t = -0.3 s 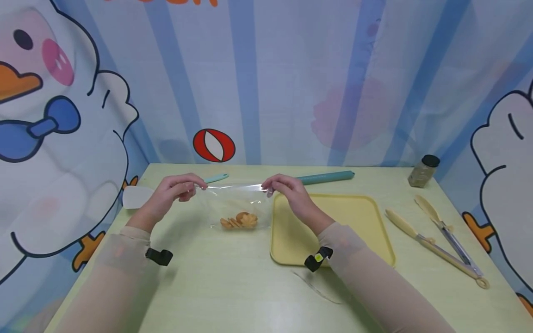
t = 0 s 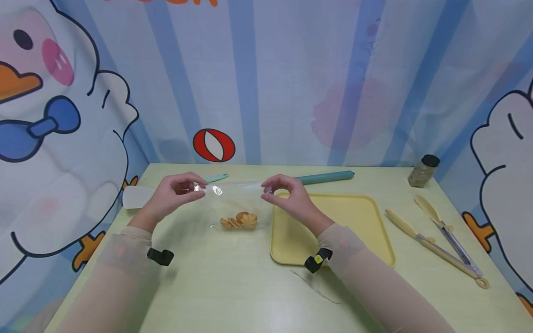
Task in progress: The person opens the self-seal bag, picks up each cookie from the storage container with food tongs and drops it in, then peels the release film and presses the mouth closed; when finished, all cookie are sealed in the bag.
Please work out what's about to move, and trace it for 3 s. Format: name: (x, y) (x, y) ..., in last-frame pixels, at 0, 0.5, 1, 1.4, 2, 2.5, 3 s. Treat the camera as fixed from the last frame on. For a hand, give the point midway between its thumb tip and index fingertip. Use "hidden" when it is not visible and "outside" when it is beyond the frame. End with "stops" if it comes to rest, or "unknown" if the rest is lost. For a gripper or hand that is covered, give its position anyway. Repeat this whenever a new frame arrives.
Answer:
clear self-seal bag with cookies: (237, 207) (237, 207) (237, 208) (237, 208) (228, 238) (228, 230) (227, 231)
left hand: (210, 186) (208, 179) (220, 190) (208, 190) (202, 204) (211, 192) (211, 199)
right hand: (262, 189) (263, 182) (256, 192) (263, 192) (258, 211) (260, 198) (260, 199)

